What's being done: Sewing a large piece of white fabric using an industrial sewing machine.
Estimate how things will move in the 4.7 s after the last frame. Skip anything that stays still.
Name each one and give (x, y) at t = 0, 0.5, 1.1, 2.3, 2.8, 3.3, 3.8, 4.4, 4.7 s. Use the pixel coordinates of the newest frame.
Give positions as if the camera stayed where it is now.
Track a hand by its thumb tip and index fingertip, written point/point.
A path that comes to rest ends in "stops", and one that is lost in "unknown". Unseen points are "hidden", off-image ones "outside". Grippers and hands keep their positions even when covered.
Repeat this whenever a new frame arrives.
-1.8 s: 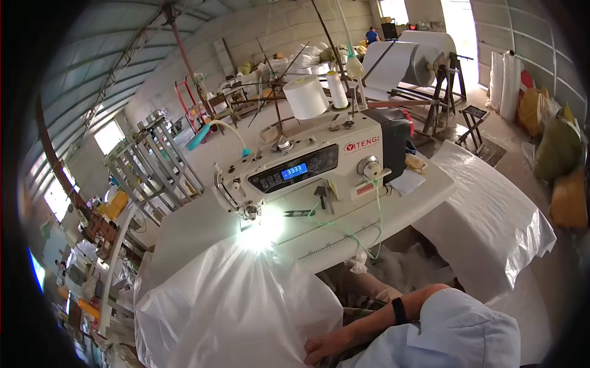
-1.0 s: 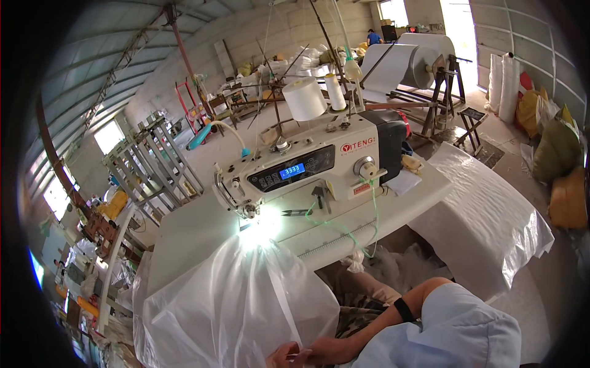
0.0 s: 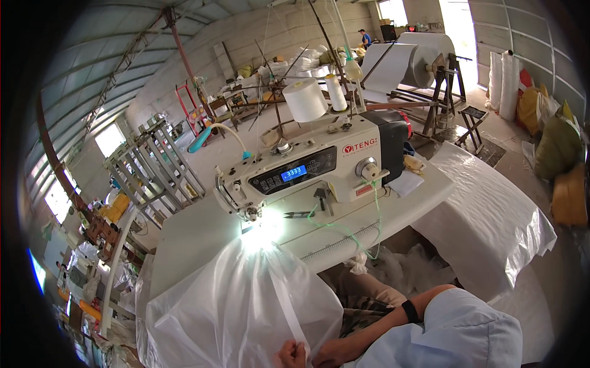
large translucent white fabric sheet: (242, 308) (241, 307) (241, 306) (243, 306) (242, 307) (242, 306) (239, 313) (239, 320) (240, 317)

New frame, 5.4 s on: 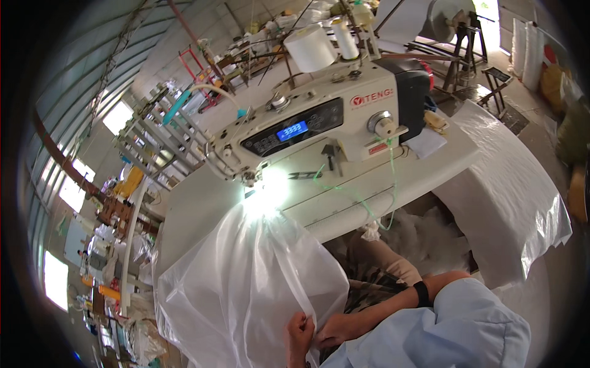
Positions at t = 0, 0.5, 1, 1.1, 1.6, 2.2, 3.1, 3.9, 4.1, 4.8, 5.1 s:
large translucent white fabric sheet: (247, 287) (247, 279) (247, 277) stops

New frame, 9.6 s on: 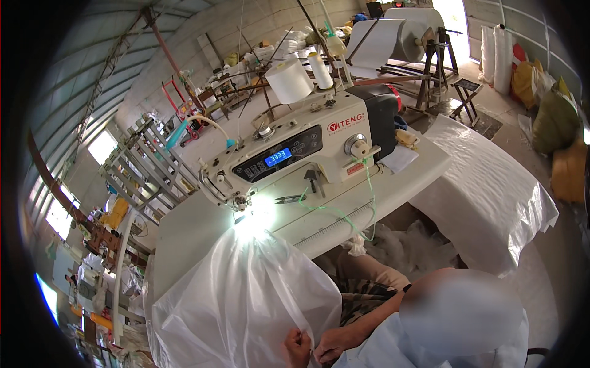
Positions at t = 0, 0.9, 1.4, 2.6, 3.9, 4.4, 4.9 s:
large translucent white fabric sheet: (242, 302) (242, 302) (242, 303) (241, 302) (241, 313) stops
left hand: (304, 330)/(301, 338) (304, 330)/(303, 338) (303, 330)/(303, 336) (304, 330)/(302, 339) (302, 334)/(300, 339) (297, 341)/(295, 341) (282, 343)/(282, 341)
right hand: (325, 362)/(326, 362) (326, 363)/(328, 359) (324, 361)/(325, 361) (325, 362)/(329, 359) (321, 292)/(318, 285) (308, 319)/(305, 295) (309, 340)/(310, 340)

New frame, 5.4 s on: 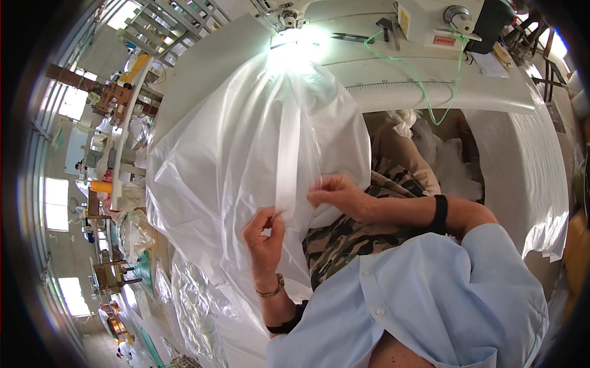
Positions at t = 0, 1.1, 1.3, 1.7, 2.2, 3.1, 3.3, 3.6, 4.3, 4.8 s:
large translucent white fabric sheet: (249, 166) (243, 160) (245, 164) (245, 169) (249, 181) (254, 172) (253, 173) (249, 175) (250, 176) (254, 180)
left hand: (279, 215)/(279, 212) (295, 220)/(292, 222) (296, 216)/(292, 216) (300, 221)/(297, 221) (310, 231)/(306, 229) (315, 223)/(320, 221) (319, 210)/(323, 214) (316, 207)/(319, 211) (310, 208)/(314, 207) (319, 225)/(317, 219)
right hand: (310, 198)/(308, 201) (337, 171)/(340, 158) (338, 176)/(338, 178) (361, 202)/(362, 208) (342, 235)/(351, 228) (337, 254)/(336, 248) (340, 256)/(336, 251) (334, 217)/(339, 215) (333, 194)/(331, 203) (332, 194)/(334, 202)

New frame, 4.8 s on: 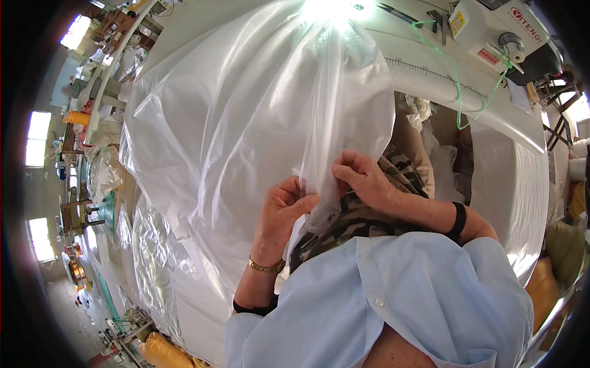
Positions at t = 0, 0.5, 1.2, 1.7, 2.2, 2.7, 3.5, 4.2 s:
left hand: (316, 197)/(314, 190) (317, 194)/(320, 188) (316, 177)/(319, 176) (313, 184)/(306, 193) (308, 193)/(302, 195) (310, 198)/(308, 188) (310, 178)/(309, 183) (321, 183)/(322, 180)
right hand: (335, 166)/(333, 174) (341, 173)/(341, 181) (345, 171)/(346, 178) (342, 168)/(343, 169) (311, 217)/(314, 213) (322, 199)/(315, 191) (390, 135)/(392, 131) (341, 186)/(353, 182)

